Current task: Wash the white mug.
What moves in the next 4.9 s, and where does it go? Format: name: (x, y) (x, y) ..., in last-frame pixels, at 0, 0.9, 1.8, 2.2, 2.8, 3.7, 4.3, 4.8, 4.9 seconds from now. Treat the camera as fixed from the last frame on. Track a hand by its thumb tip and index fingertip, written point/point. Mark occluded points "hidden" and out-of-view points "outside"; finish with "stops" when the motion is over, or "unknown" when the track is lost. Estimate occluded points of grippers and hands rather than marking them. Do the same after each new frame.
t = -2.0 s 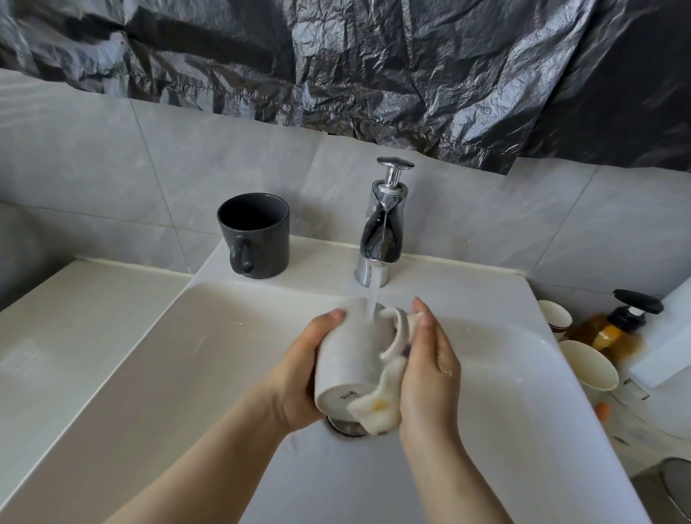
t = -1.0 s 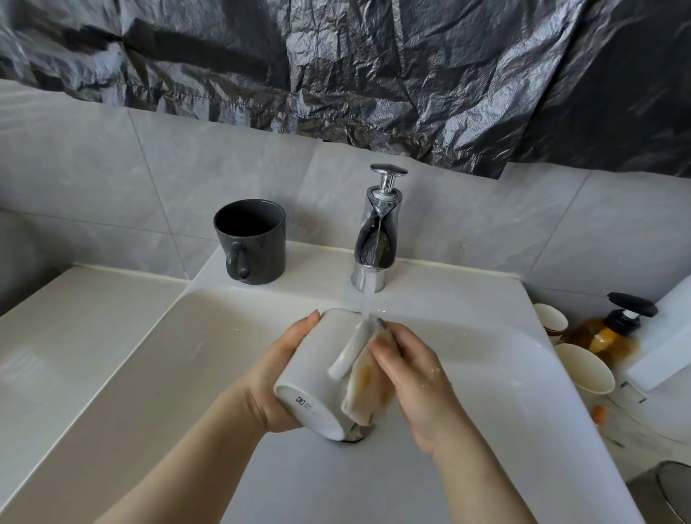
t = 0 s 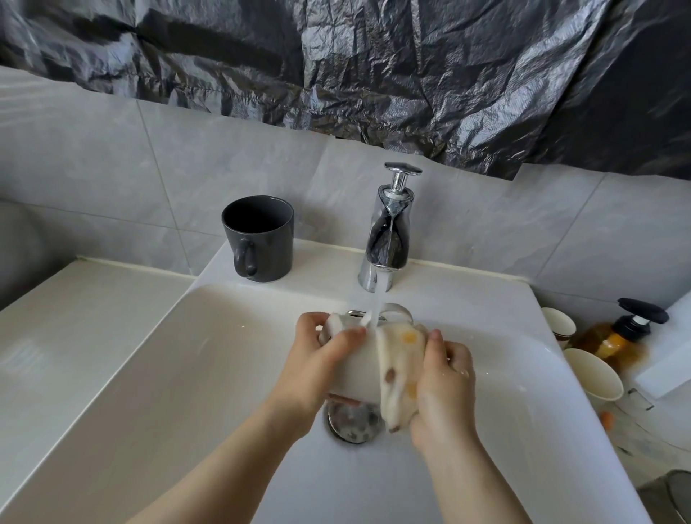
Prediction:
white mug: (362, 362) (342, 349) (334, 373) (349, 365) (355, 358) (371, 371) (370, 373) (378, 366) (380, 363)
spotted cream dishcloth: (401, 370) (390, 388) (381, 371) (387, 363) (396, 351) (392, 426) (387, 427) (391, 423) (400, 419)
left hand: (366, 331)/(349, 321) (326, 307)/(339, 324) (328, 322)/(339, 347) (340, 322)/(348, 335) (320, 291)/(356, 319) (365, 322)/(366, 298) (364, 332)/(369, 308) (370, 330)/(366, 293) (368, 323)/(369, 291)
right hand: (437, 324)/(426, 345) (366, 339)/(343, 336) (314, 430)/(328, 337) (330, 424)/(321, 369) (338, 397)/(347, 343) (368, 333)/(347, 333) (375, 340)/(339, 328) (390, 327)/(350, 321) (377, 330)/(354, 325)

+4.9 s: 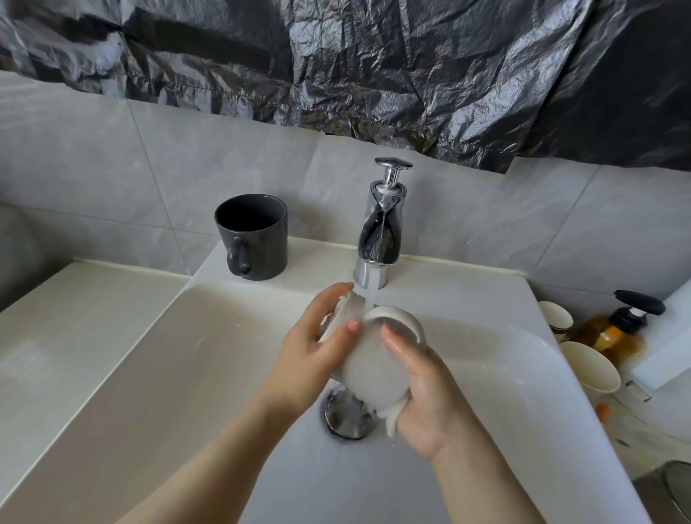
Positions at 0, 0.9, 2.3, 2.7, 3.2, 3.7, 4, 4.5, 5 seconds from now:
white mug: (374, 359) (354, 360) (337, 348) (353, 359) (356, 363) (348, 355) (326, 335) (340, 331) (364, 346)
spotted cream dishcloth: (394, 414) hidden (367, 358) (388, 423) (406, 376) (371, 344) (349, 325) (372, 402) (394, 416)
left hand: (361, 319)/(361, 287) (345, 310)/(354, 322) (322, 298)/(338, 315) (339, 303)/(345, 311) (351, 338)/(367, 347) (353, 317)/(348, 330) (321, 303)/(342, 323) (363, 337)/(316, 301) (357, 334)/(352, 316)
right hand: (370, 326)/(348, 322) (352, 334)/(350, 339) (374, 329)/(355, 300) (390, 334)/(368, 335) (374, 330)/(380, 323) (381, 332)/(378, 315) (351, 342)/(337, 311) (378, 358)/(362, 375) (414, 319)/(399, 344)

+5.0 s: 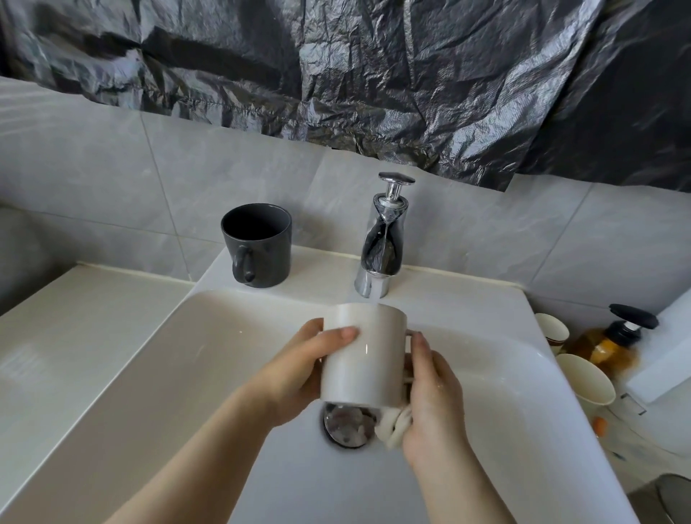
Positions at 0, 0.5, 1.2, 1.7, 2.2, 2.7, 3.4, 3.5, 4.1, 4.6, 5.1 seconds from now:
white mug: (364, 354) (362, 374) (337, 398) (319, 396) (296, 410) (281, 300) (321, 263) (323, 262) (326, 252) (325, 260) (325, 260)
spotted cream dishcloth: (393, 425) (413, 406) (401, 420) (400, 453) (387, 484) (405, 412) (413, 395) (413, 397) (404, 404) (423, 439) outside
left hand: (359, 343)/(353, 324) (386, 385)/(353, 312) (324, 428)/(355, 330) (291, 416)/(350, 330) (327, 427)/(309, 321) (325, 298)/(255, 256) (359, 267)/(298, 241) (359, 266)/(296, 239) (354, 274)/(292, 239) (323, 332)/(324, 316) (392, 441)/(401, 438)
right hand: (413, 329)/(399, 353) (439, 330)/(406, 361) (401, 365)/(393, 394) (387, 395)/(383, 412) (356, 390)/(349, 435) (400, 368)/(393, 374) (409, 353)/(404, 360) (408, 356)/(403, 363) (400, 366)/(395, 368) (409, 387)/(409, 382) (456, 462)/(463, 473)

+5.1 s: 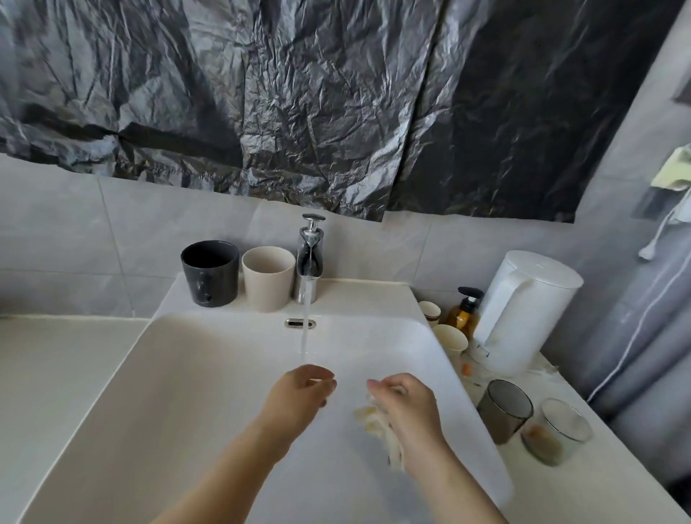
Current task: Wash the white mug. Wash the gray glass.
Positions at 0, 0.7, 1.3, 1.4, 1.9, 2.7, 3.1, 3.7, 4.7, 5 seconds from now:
spotted cream dishcloth: (381, 428) (476, 443) (573, 443) (571, 442) (565, 421) (377, 392) (337, 373) (333, 381) (334, 381) (338, 373)
gray glass: (503, 411) (503, 411) (494, 409) (489, 408) (498, 385) (321, 370) (306, 361) (306, 365) (309, 347) (305, 356)
left hand: (330, 383)/(335, 380) (420, 387)/(427, 385) (521, 424)/(493, 396) (523, 435)/(492, 406) (528, 385)/(515, 392) (337, 364)/(316, 375) (315, 363)/(300, 364) (316, 354)/(296, 328) (328, 365)/(306, 315) (320, 354)/(305, 318)
right hand: (368, 381)/(373, 388) (464, 389)/(468, 401) (558, 398)/(562, 404) (557, 396)/(561, 403) (552, 374)/(556, 382) (371, 350)/(376, 359) (334, 339)/(336, 344) (327, 346)/(326, 350) (332, 341)/(332, 347) (338, 338)/(337, 341)

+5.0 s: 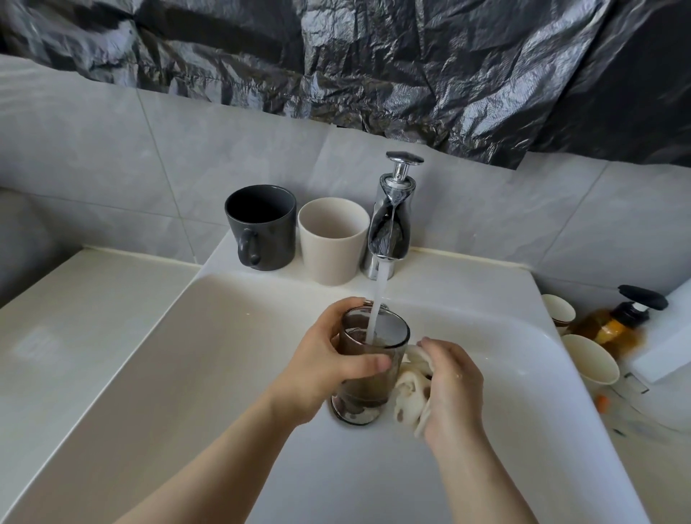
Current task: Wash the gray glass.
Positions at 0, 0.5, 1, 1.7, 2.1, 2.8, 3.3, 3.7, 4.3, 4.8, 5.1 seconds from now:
spotted cream dishcloth: (412, 390) (416, 389) (420, 387) (426, 387) (435, 377) (428, 343) (362, 339) (381, 365) (373, 367) (384, 376) (371, 379)
gray glass: (369, 355) (367, 363) (361, 367) (356, 355) (387, 360) (365, 345) (346, 327) (356, 345) (355, 353) (362, 346) (353, 344)
left hand: (390, 372)/(375, 308) (369, 324)/(393, 341) (357, 321)/(393, 365) (346, 312)/(384, 352) (387, 319)/(418, 350) (361, 300)/(387, 328) (337, 288)/(351, 304) (355, 303)/(363, 311) (356, 312)/(360, 317) (355, 302)/(361, 324) (358, 299)/(357, 322)
right hand: (418, 340)/(416, 346) (421, 340)/(419, 346) (429, 339)/(425, 345) (442, 340)/(435, 342) (439, 334)/(444, 347) (456, 308)/(444, 325) (367, 328)/(371, 293) (375, 313)/(372, 293) (366, 325)/(375, 295) (386, 308)/(380, 307) (375, 310)/(380, 291)

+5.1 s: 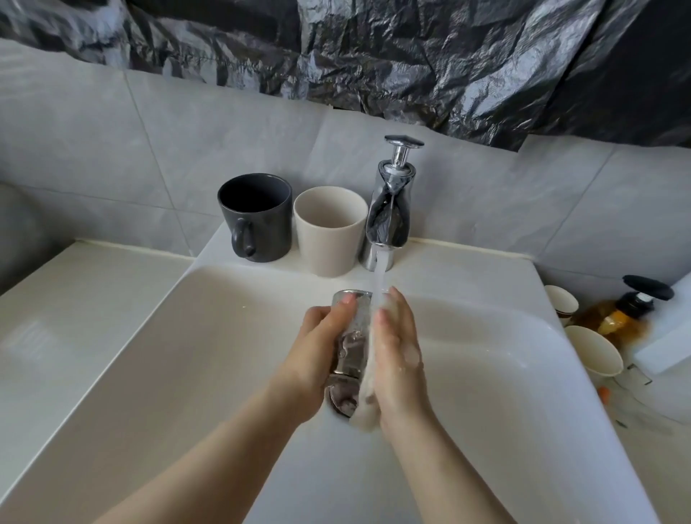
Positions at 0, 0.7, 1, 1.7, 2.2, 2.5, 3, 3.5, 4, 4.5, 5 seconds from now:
spotted cream dishcloth: (369, 373) (364, 360) (375, 361) (384, 370) (360, 373) (378, 377) (362, 343) (368, 367) (381, 376) (374, 370) (353, 339)
gray glass: (351, 337) (346, 349) (351, 346) (362, 353) (346, 344) (363, 343) (342, 356) (348, 349) (356, 349) (350, 352) (341, 345)
left hand: (356, 291)/(355, 315) (353, 293)/(371, 315) (339, 300)/(368, 321) (365, 293)/(373, 322) (350, 286)/(364, 313) (347, 295)/(379, 320) (342, 292)/(366, 319) (347, 293)/(367, 320) (343, 294)/(376, 326) (359, 289)/(376, 316) (342, 291)/(376, 313)
right hand: (373, 302)/(378, 283) (368, 307)/(367, 289) (370, 308)/(373, 290) (398, 304)/(387, 299) (375, 312)/(382, 288) (396, 298)/(377, 300) (353, 321)/(371, 281) (371, 304)/(374, 278) (386, 307)/(385, 288) (362, 308)/(368, 281) (354, 312)/(354, 278)

